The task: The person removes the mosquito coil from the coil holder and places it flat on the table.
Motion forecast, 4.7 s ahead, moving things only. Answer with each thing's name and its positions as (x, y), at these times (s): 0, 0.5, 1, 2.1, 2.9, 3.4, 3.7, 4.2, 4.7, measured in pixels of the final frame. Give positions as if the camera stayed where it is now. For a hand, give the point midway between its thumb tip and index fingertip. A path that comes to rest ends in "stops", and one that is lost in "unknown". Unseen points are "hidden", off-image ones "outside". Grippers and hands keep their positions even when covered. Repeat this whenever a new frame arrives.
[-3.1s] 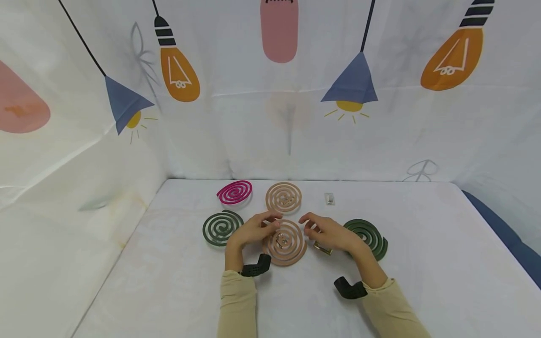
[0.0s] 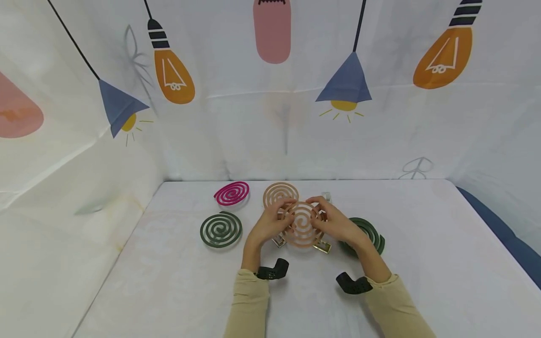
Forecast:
tan spiral mosquito coil: (303, 224) (307, 224) (310, 224) (318, 223) (327, 224) (333, 225) (336, 226) (341, 227) (346, 229)
left hand: (297, 211) (302, 211) (305, 211) (308, 211) (312, 213) (316, 217) (319, 218) (323, 220) (328, 222)
right hand: (309, 213) (314, 212) (316, 212) (324, 210) (330, 210) (335, 210) (338, 210) (341, 213) (346, 214)

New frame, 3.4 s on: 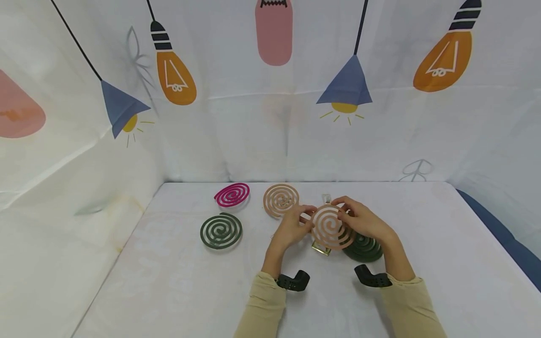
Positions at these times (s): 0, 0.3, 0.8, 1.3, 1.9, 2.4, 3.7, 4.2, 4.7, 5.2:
tan spiral mosquito coil: (333, 227) (336, 228) (341, 229) (346, 231) (351, 234) (354, 236) (361, 240) stops
left hand: (317, 218) (319, 219) (323, 221) (328, 224) (333, 226) (336, 227) (343, 231) (345, 234) stops
right hand: (336, 212) (338, 212) (342, 215) (346, 216) (350, 217) (353, 219) (361, 225) stops

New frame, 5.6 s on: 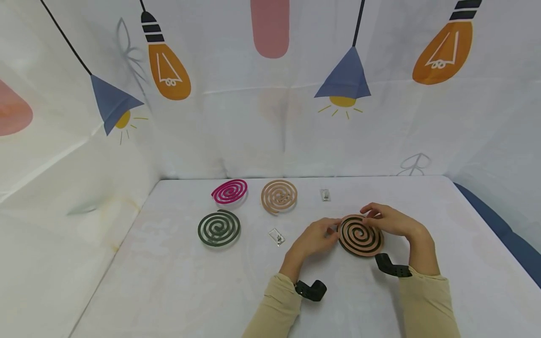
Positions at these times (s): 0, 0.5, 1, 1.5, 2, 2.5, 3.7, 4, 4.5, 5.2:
left hand: (343, 231) (336, 222) (315, 208) (296, 202) (282, 200) (270, 199) (261, 199) (261, 200) (259, 199) (264, 199)
right hand: (364, 219) (363, 217) (356, 208) (348, 204) (341, 203) (335, 203) (311, 197) (306, 195) (299, 199) (298, 197)

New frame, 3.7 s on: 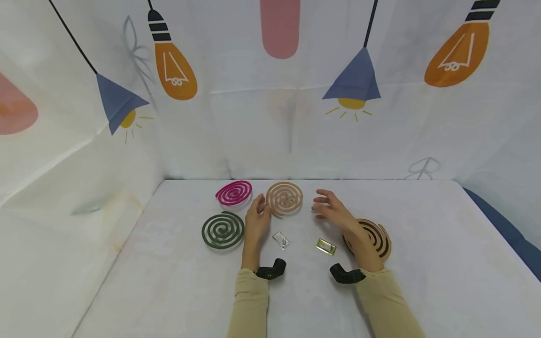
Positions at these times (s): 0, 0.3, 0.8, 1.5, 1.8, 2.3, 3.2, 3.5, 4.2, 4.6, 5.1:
tan spiral mosquito coil: (284, 199) (284, 199) (284, 200) (284, 199) (287, 198) (289, 199) (296, 202) (298, 203) (301, 202) (303, 202) (305, 204)
left hand: (266, 202) (266, 202) (264, 201) (269, 202) (271, 201) (272, 198) (279, 200) (282, 202) (284, 200) (287, 201) (289, 200)
right hand: (317, 200) (312, 199) (305, 202) (303, 200) (305, 199) (308, 198) (314, 196) (316, 195) (318, 194) (321, 193) (322, 192)

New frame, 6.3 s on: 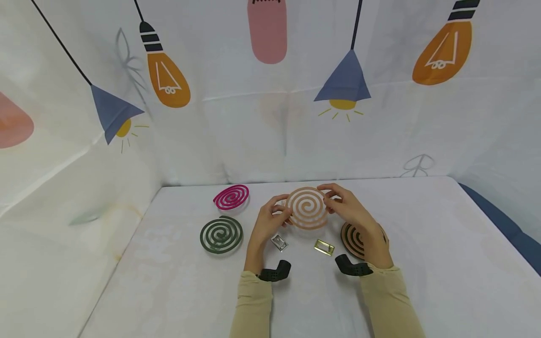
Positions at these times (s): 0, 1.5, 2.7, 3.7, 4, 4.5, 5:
tan spiral mosquito coil: (307, 207) (314, 211) (323, 214) (330, 216) (333, 216) (336, 218) (342, 221)
left hand: (291, 204) (297, 208) (305, 213) (314, 213) (316, 214) (317, 212) (325, 217)
right hand: (323, 195) (329, 198) (338, 201) (343, 200) (346, 201) (351, 204) (354, 204)

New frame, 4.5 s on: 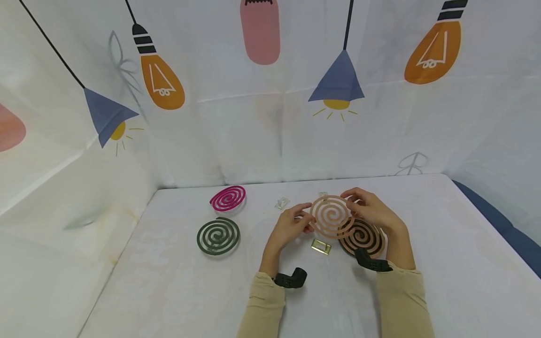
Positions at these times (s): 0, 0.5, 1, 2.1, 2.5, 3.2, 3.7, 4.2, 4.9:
tan spiral mosquito coil: (332, 217) (338, 219) (345, 224) (357, 232) (360, 235) stops
left hand: (313, 212) (322, 216) (328, 220) (337, 227) (339, 232) stops
right hand: (346, 202) (350, 202) (351, 204) (356, 211) (356, 216) stops

